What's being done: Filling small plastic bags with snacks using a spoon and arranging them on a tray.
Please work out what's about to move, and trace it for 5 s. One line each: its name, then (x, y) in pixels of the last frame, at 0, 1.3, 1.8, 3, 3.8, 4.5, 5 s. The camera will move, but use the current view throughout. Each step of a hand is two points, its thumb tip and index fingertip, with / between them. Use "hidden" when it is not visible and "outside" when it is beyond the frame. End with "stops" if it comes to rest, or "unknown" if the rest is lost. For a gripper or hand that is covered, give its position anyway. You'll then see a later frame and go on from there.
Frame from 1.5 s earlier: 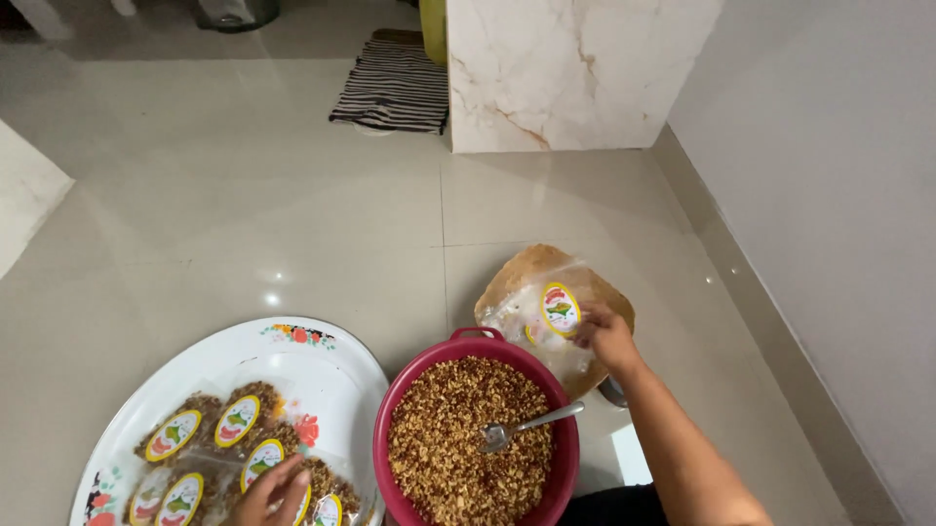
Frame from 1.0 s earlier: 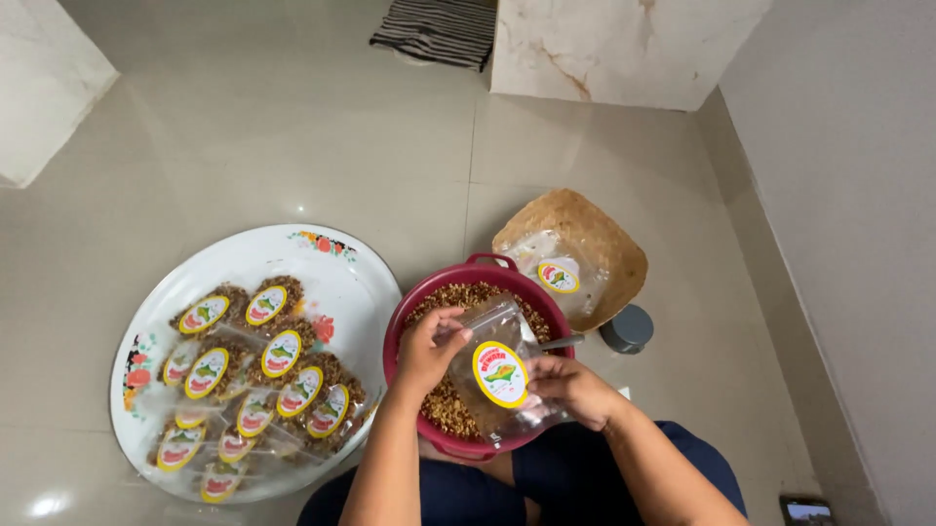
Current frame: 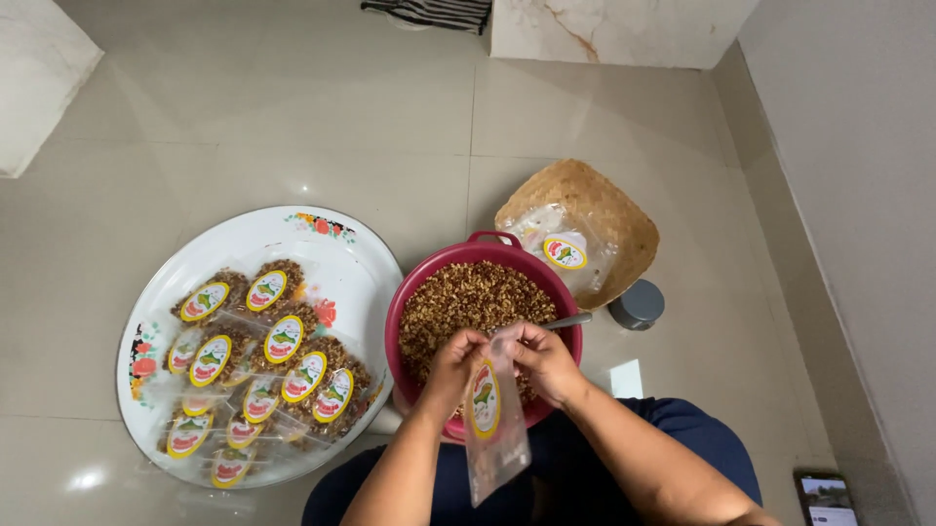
clear zip bag with yellow oval label: (493, 415) (501, 431) (514, 375) (518, 416) (513, 411) (503, 389) (491, 389)
left hand: (488, 348)/(490, 345) (496, 381)/(495, 339) (498, 406)/(509, 328) (471, 367)/(555, 375) (463, 354)/(545, 370) (457, 358)/(522, 344) (452, 356)/(508, 347)
right hand: (503, 341)/(501, 341) (530, 398)/(523, 407) (541, 398)/(562, 397) (563, 417)/(518, 387) (567, 388)/(533, 401) (538, 384)/(552, 385) (526, 363)/(510, 341)

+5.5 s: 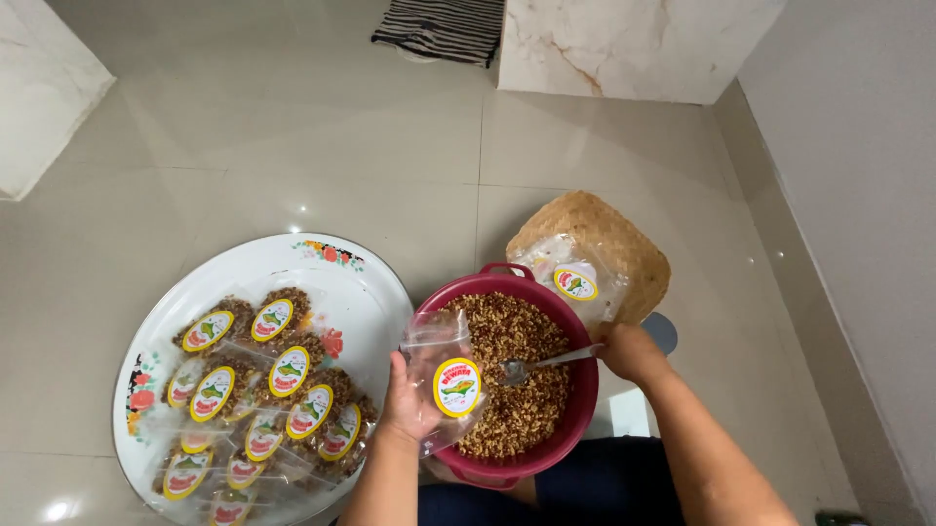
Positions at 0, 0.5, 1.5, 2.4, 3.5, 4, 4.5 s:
clear zip bag with yellow oval label: (445, 381) (437, 378) (452, 386) (475, 401) (493, 414) stops
metal spoon: (551, 361) (519, 340) (548, 337) (548, 337) (574, 322) stops
left hand: (393, 356)/(446, 338) (382, 351)/(448, 342) (394, 350)/(459, 344) (435, 356)/(486, 354) (461, 365)/(514, 367) (461, 364)/(518, 365) (462, 375)/(513, 365)
right hand: (597, 351)/(597, 344) (544, 328)/(532, 328) (576, 310)/(568, 320) (583, 314)/(572, 318) (636, 295)/(621, 298) (634, 300)/(619, 301) (647, 318)/(636, 313)

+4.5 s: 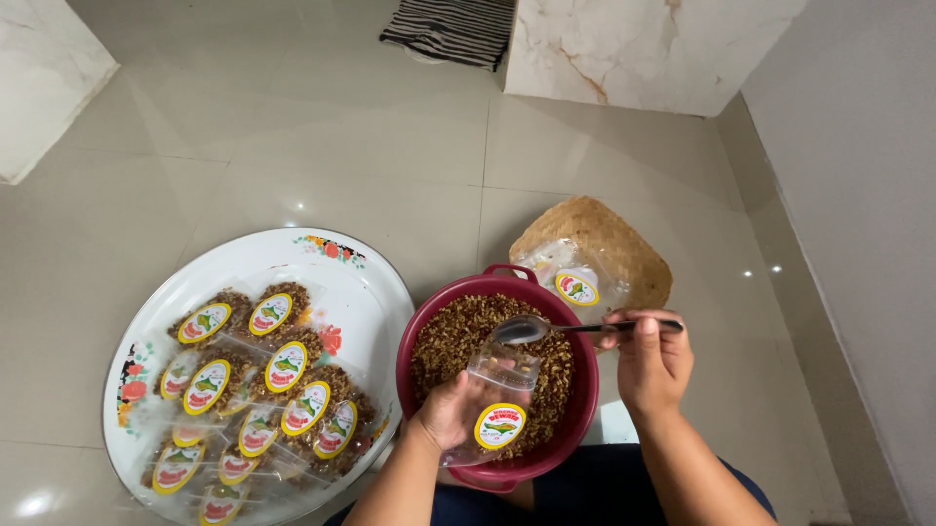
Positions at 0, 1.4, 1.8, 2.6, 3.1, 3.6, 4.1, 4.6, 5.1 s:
clear zip bag with yellow oval label: (494, 411) (478, 399) (481, 408) (489, 409) (488, 409) (490, 405) (484, 404) (466, 397) (471, 399)
metal spoon: (582, 327) (546, 338) (566, 316) (576, 317) (571, 322) (562, 333) (542, 371) (580, 332) (559, 346)
left hand: (462, 374)/(513, 366) (438, 355)/(489, 349) (447, 364)/(497, 363) (455, 365)/(506, 363) (455, 366)/(508, 364) (457, 364)/(513, 358) (468, 372)/(498, 357) (427, 363)/(472, 355) (430, 360)/(482, 359)
right hand: (649, 324)/(638, 319) (583, 320)/(573, 320) (620, 305)/(610, 303) (637, 301)/(623, 301) (634, 304)/(617, 305) (614, 329)/(602, 324) (565, 378)/(557, 369) (609, 309)/(604, 317) (583, 324)/(574, 329)

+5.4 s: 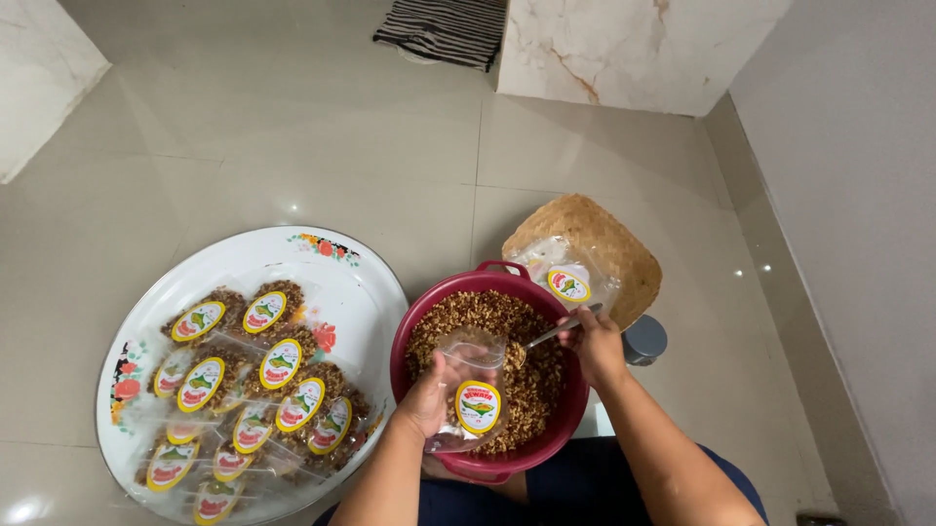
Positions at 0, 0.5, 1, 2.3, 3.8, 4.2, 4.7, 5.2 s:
clear zip bag with yellow oval label: (471, 393) (484, 402) (487, 406) (475, 395) (483, 402) stops
metal spoon: (550, 333) (585, 305) (570, 317) (577, 310) (576, 310) (573, 315) (568, 322) (561, 329)
left hand: (434, 353)/(487, 354) (451, 360)/(500, 365) (454, 362)/(504, 364) (441, 360)/(488, 354) (454, 366)/(499, 364) stops
right hand: (588, 308)/(578, 310) (647, 287)/(631, 291) (633, 296)/(610, 297) (621, 297)/(609, 299) (633, 295)/(619, 295) (632, 298)/(616, 298) (627, 305)/(609, 305) (620, 327)/(603, 320)

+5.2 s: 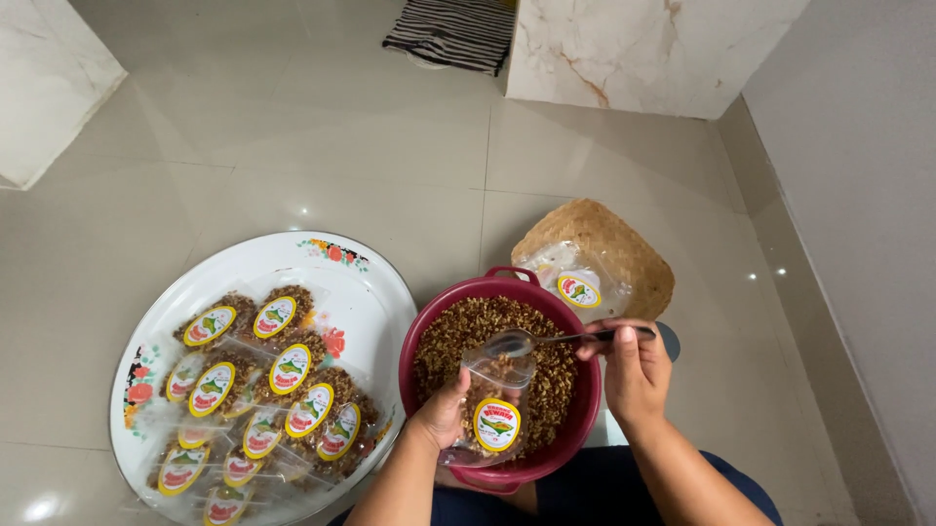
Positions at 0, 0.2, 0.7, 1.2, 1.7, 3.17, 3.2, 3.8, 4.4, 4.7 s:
clear zip bag with yellow oval label: (493, 412) (493, 412) (491, 409) (471, 396) (475, 398) (485, 405) (486, 406) (512, 428) (512, 435) (516, 440)
metal spoon: (567, 338) (562, 348) (573, 340) (532, 341) (523, 355) (588, 319) (588, 318) (548, 358) (559, 364) (559, 364)
left hand: (463, 371)/(508, 375) (462, 372)/(507, 372) (457, 370)/(505, 366) (418, 351)/(476, 350) (425, 354)/(484, 353) (462, 382)/(501, 365) (464, 383)/(500, 364) (499, 422)/(526, 383) (489, 386)/(511, 385) (508, 398)/(516, 394)
right hand: (628, 335)/(611, 328) (611, 355)/(598, 343) (637, 340)/(623, 331) (565, 322)/(553, 326) (555, 331)/(540, 337) (650, 325)/(636, 317) (645, 318)/(631, 313) (585, 337)/(580, 334) (536, 384)/(540, 387) (525, 397)/(528, 393)

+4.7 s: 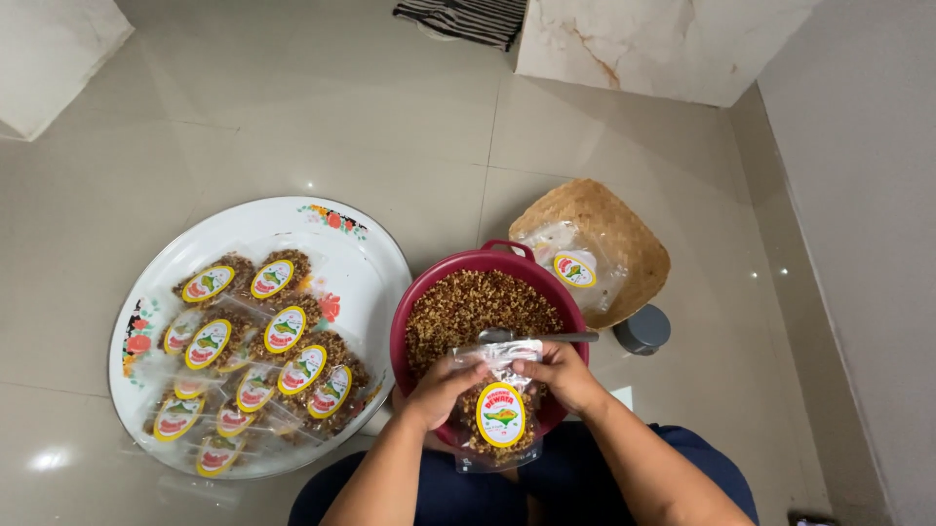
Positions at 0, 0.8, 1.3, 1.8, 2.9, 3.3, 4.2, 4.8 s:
clear zip bag with yellow oval label: (499, 406) (504, 404) (499, 405) (500, 402) (494, 356) (496, 362) (498, 390) (502, 398)
left hand: (493, 365)/(502, 363) (495, 371)/(497, 366) (491, 366)/(494, 366) (481, 365)/(480, 363) (489, 378)/(485, 360) (483, 372)/(483, 360) (487, 371)/(490, 362) (485, 373)/(496, 367)
right hand: (510, 366)/(514, 364) (511, 369)/(505, 355) (508, 367)/(503, 358) (512, 361)/(512, 356) (526, 352)/(512, 348) (505, 393)/(501, 378) (508, 373)/(501, 368) (509, 365)/(501, 373)

